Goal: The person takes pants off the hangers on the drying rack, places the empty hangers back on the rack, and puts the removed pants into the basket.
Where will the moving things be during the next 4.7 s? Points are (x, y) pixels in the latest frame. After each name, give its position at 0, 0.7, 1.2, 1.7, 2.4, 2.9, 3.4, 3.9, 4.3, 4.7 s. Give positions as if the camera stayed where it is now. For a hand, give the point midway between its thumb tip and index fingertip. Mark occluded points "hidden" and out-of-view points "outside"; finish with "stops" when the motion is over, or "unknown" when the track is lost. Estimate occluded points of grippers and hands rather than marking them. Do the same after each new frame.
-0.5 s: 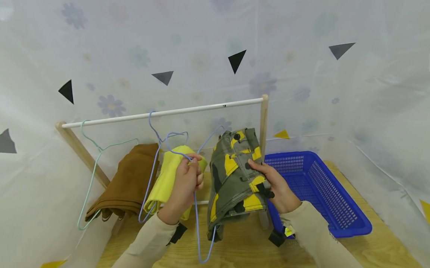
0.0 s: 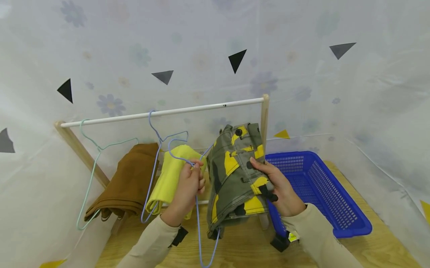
gray and yellow camouflage pants: (236, 176) (240, 175) (240, 175) (239, 172) (238, 173) (240, 176) (242, 180) (249, 185) (256, 187) (268, 188)
light blue wire hanger: (198, 201) (201, 205) (206, 209) (207, 210) (207, 211) (204, 215) (202, 202) (205, 198) stops
left hand: (202, 164) (205, 169) (208, 174) (210, 175) (211, 176) (208, 183) (205, 171) (209, 167) stops

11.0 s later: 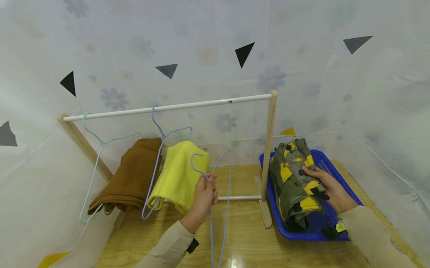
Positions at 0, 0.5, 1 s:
right hand: (312, 166) (315, 167) (323, 169)

